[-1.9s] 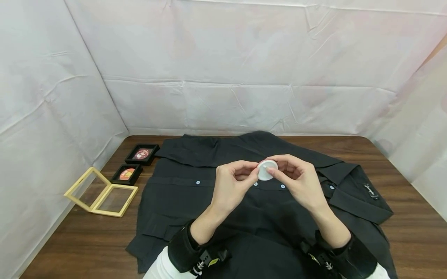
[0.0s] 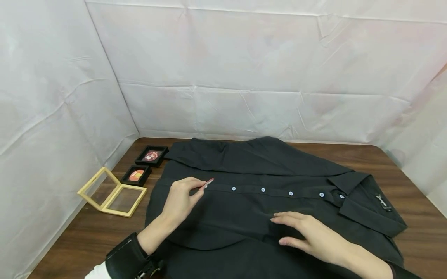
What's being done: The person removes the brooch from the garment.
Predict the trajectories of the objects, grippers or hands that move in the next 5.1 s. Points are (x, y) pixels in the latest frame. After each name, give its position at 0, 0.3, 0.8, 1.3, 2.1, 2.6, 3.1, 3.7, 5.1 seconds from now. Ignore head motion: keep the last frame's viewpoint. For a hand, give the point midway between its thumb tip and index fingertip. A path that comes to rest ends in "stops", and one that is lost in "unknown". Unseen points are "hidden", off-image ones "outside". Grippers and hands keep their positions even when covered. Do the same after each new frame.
round red brooch: hidden (189, 185) (158, 189) (140, 191) (130, 195) stops

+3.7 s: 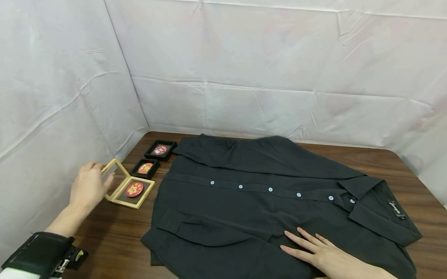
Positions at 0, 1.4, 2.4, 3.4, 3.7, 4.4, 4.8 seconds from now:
yellow hinged display case: (122, 188) (121, 188) (126, 188) (137, 188) (137, 188) (137, 189) (146, 186)
left hand: (103, 172) (95, 177) (115, 184) (135, 193) (137, 198) (138, 200) (146, 185)

